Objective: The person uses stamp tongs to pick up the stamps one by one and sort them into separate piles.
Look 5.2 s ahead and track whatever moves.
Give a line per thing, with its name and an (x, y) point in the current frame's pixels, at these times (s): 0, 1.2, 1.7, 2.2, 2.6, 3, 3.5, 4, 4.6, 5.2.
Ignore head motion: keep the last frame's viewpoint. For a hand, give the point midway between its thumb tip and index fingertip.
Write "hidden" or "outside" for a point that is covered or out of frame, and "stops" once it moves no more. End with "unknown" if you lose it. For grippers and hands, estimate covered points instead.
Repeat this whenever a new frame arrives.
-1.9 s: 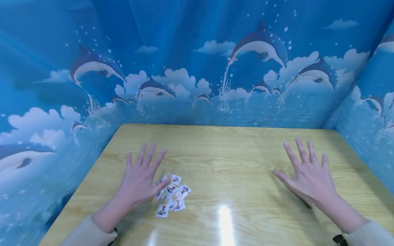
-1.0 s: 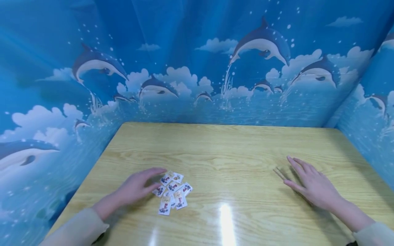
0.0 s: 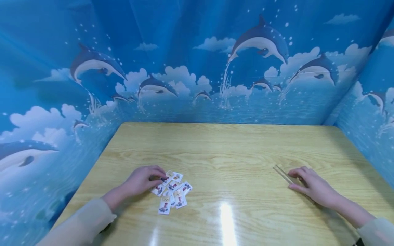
metal stamp tongs: (290, 180) (286, 168) (257, 158) (219, 160) (203, 162) (192, 168) (187, 169) (183, 169) (181, 170) (186, 162)
right hand: (289, 181) (284, 171) (254, 161) (218, 161) (202, 163) (191, 169) (187, 170) (182, 170) (182, 170) (187, 163)

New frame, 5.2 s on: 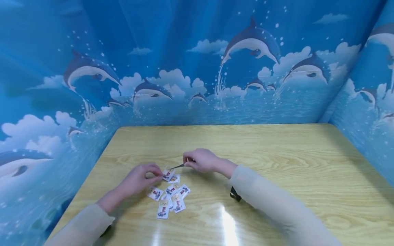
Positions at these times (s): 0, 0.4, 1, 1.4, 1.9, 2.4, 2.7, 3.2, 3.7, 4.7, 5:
metal stamp tongs: (182, 165) (205, 165) (213, 169) (211, 169) (216, 171) (213, 169) (210, 171) (212, 168) (221, 159) (245, 146) (240, 145)
white stamp with red and blue figure: (167, 174) (191, 174) (200, 178) (200, 178) (200, 178) (199, 178) (198, 177) (200, 175) (208, 165) (232, 151) (228, 149)
left hand: (162, 179) (178, 173) (193, 182) (193, 184) (193, 185) (193, 185) (193, 185) (190, 182) (174, 180) stops
right hand: (184, 166) (208, 164) (216, 169) (214, 169) (218, 172) (215, 169) (213, 171) (214, 168) (223, 159) (247, 147) (242, 146)

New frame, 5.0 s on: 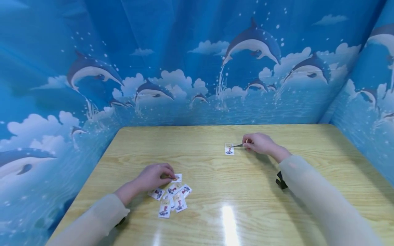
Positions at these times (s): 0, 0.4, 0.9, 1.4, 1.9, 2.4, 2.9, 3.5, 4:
metal stamp tongs: (241, 145) (238, 141) (237, 141) (240, 141) (218, 157) (197, 167) (189, 169) stops
right hand: (243, 146) (239, 142) (238, 141) (241, 142) (220, 158) (199, 168) (191, 169) stops

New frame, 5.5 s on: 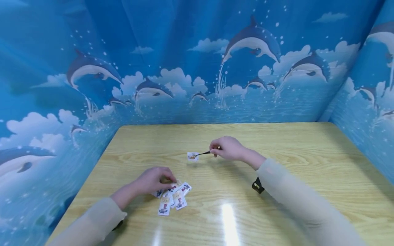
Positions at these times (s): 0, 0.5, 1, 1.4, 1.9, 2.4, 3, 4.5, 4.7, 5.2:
metal stamp tongs: (208, 152) (240, 141) (270, 138) (280, 141) (279, 142) (278, 141) (272, 141) (192, 176) stops
white stamp with orange figure: (193, 156) (224, 144) (253, 139) (264, 143) stops
right hand: (210, 152) (243, 141) (271, 139) (282, 141) (281, 142) (280, 141) (273, 142) (194, 177) stops

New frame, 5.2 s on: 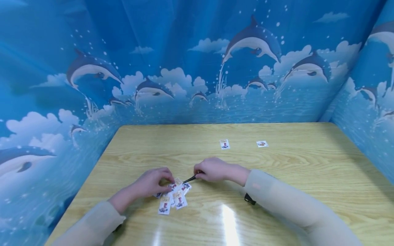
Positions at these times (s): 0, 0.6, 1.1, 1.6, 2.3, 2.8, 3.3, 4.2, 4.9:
metal stamp tongs: (193, 178) (193, 181) (193, 180) (193, 180) (193, 178) (192, 179) (192, 181) (190, 178) (205, 167)
white stamp with red and blue figure: (175, 184) (176, 184) (176, 184) (175, 184) (175, 184) (174, 184) (174, 183) (175, 183) (190, 174)
left hand: (173, 188) (173, 187) (173, 186) (173, 187) (173, 187) (174, 186) (173, 187) (173, 187) (178, 181)
right hand: (195, 178) (196, 180) (196, 179) (196, 180) (196, 178) (194, 179) (194, 182) (192, 178) (207, 166)

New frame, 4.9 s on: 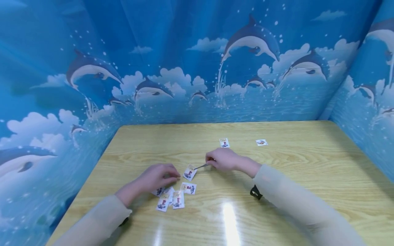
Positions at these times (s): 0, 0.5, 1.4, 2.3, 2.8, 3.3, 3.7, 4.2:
metal stamp tongs: (204, 165) (209, 165) (204, 163) (207, 164) (229, 146) (244, 142) stops
white stamp with red and blue figure: (190, 173) (195, 172) (193, 170) (195, 168) (215, 150) (230, 145) stops
left hand: (178, 180) (188, 175) (189, 178) (187, 179) (185, 187) stops
right hand: (207, 165) (211, 164) (206, 163) (209, 163) (231, 147) (246, 142) stops

